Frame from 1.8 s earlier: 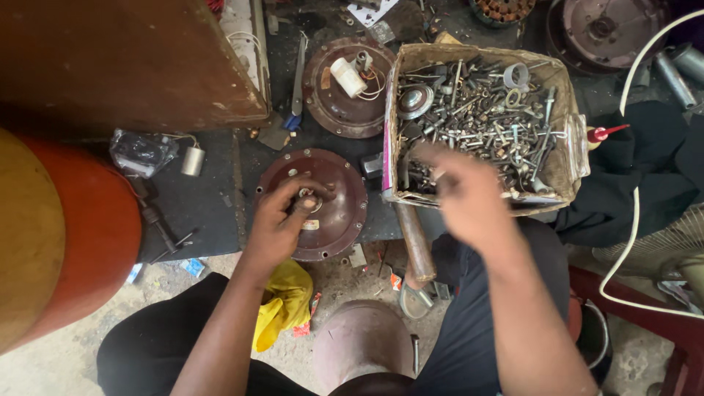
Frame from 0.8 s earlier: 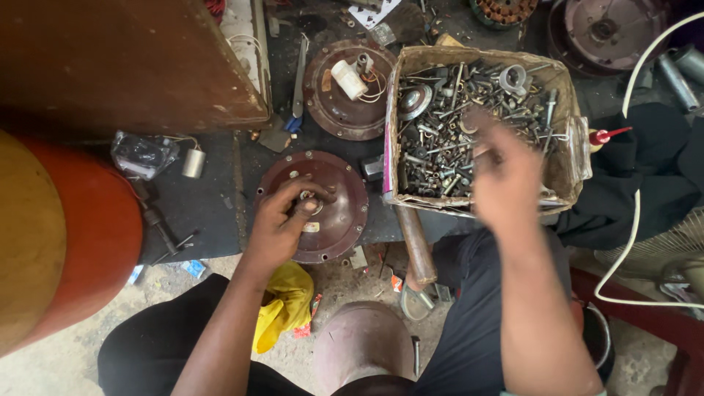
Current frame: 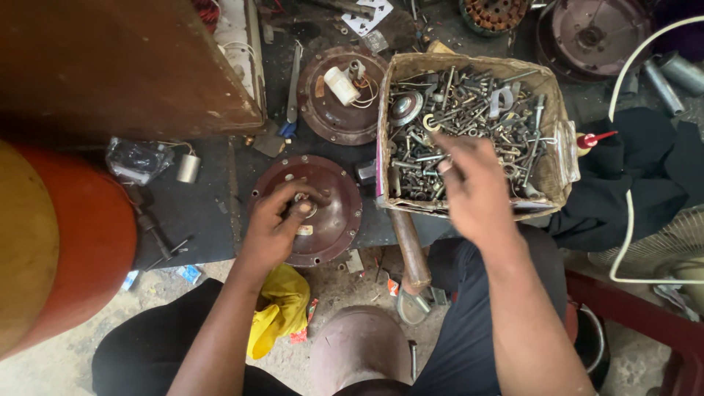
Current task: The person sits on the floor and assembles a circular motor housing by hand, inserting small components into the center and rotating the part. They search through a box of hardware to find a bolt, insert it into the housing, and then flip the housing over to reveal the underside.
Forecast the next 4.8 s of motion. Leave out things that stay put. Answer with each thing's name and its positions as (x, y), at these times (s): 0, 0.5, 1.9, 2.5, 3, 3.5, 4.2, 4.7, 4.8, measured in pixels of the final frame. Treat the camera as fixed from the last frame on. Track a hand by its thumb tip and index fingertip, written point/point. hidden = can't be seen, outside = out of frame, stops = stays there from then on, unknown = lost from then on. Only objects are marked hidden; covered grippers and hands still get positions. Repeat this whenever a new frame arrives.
round maroon motor housing with center shaft: (307, 211) (306, 212) (308, 210) (308, 211) (309, 209) (315, 207) (321, 203) stops
small metal bolt: hidden hidden hidden hidden (393, 235) (349, 249) stops
left hand: (311, 205)/(317, 198) (312, 206)/(318, 201) (314, 206)/(321, 198) (316, 204)/(321, 197) (316, 202)/(322, 197) (325, 203)/(327, 192) (324, 206)/(330, 182) (335, 202)/(331, 182) (334, 202)/(332, 181)
right hand: (450, 163)/(446, 130) (498, 137)/(503, 101) (467, 107)/(477, 100) (569, 112)/(566, 109) (404, 232)/(400, 222) (354, 255)/(350, 250) (347, 253)/(348, 244) stops

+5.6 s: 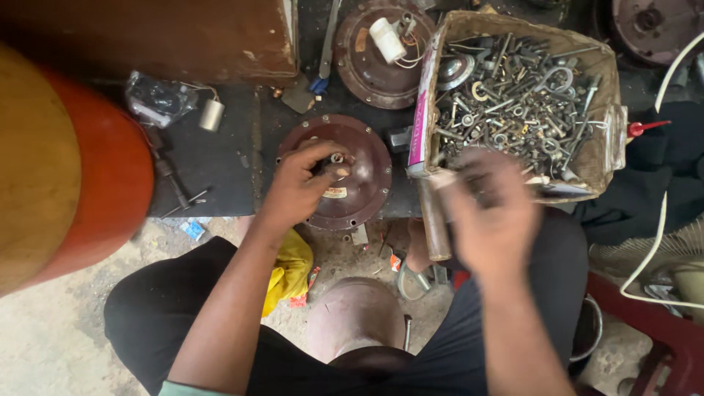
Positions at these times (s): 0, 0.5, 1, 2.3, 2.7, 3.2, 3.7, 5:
right hand: (449, 181)/(467, 162) (505, 136)/(509, 118) (539, 123)/(555, 102) (471, 129)/(497, 101) (538, 112)/(565, 65) (531, 105)/(544, 82) (577, 107)/(589, 82) (522, 144)/(511, 135)

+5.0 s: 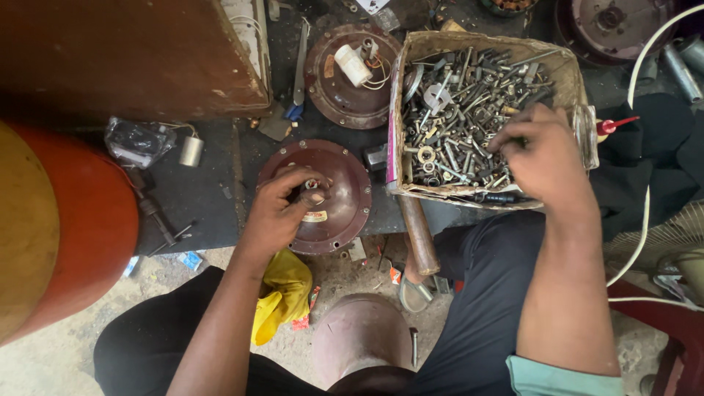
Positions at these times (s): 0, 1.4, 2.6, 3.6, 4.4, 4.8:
right hand: (503, 148)/(491, 140) (455, 145)/(461, 102) (515, 149)/(546, 88) (497, 134)/(545, 82) (534, 103)/(551, 88) (455, 176)/(494, 89)

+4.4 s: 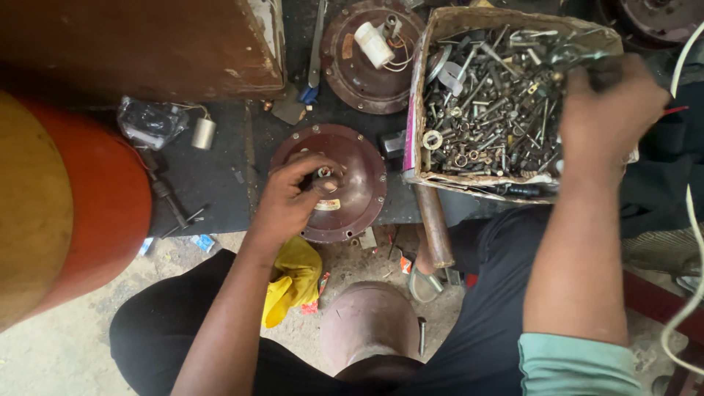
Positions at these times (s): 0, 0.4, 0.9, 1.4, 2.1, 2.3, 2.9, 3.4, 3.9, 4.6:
right hand: (566, 90)/(586, 73) (475, 166)/(523, 73) (476, 137)/(544, 57) (498, 127)/(563, 57) (514, 90)/(618, 33) (492, 123)/(571, 40) (432, 145)/(494, 53) (486, 127)/(548, 48) (432, 147)/(486, 53) (485, 122)/(543, 44)

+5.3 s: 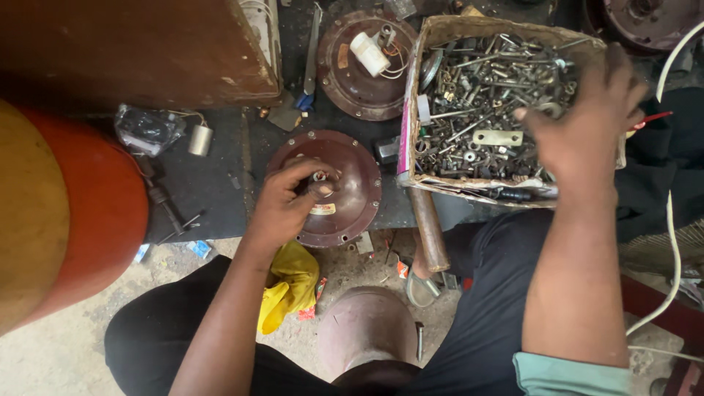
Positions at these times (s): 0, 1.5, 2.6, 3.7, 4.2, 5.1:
right hand: (517, 123)/(573, 56) (471, 155)/(463, 143) (508, 158)/(505, 134) (486, 182)/(534, 74) (494, 116)/(561, 52) (502, 125)/(560, 58)

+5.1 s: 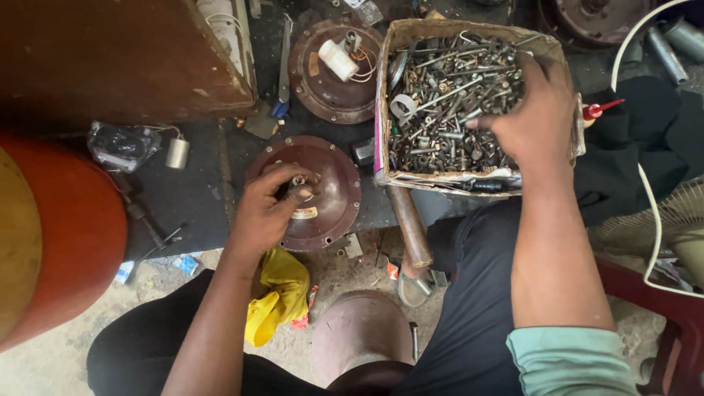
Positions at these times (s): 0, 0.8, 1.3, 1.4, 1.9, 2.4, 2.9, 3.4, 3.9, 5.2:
round maroon motor housing with center shaft: (303, 194) (302, 194) (303, 193) (303, 193) (301, 194) (303, 194) (302, 194) (302, 193) (304, 192) (323, 190)
left hand: (311, 191)/(311, 180) (310, 192)/(310, 180) (310, 190)/(311, 178) (311, 190)/(311, 178) (310, 191)/(311, 179) (311, 191)/(311, 180) (310, 191)/(310, 180) (304, 190)/(309, 176) (297, 193)/(303, 177) (329, 215)/(284, 146)
right hand: (474, 122)/(522, 56) (486, 140)/(537, 58) (539, 70)/(551, 63) (546, 86)/(559, 68) (485, 131)/(538, 52) (521, 105)/(547, 65) (499, 134)/(504, 121) (439, 145)/(481, 63) (434, 111)/(466, 55) (319, 199)/(307, 185)

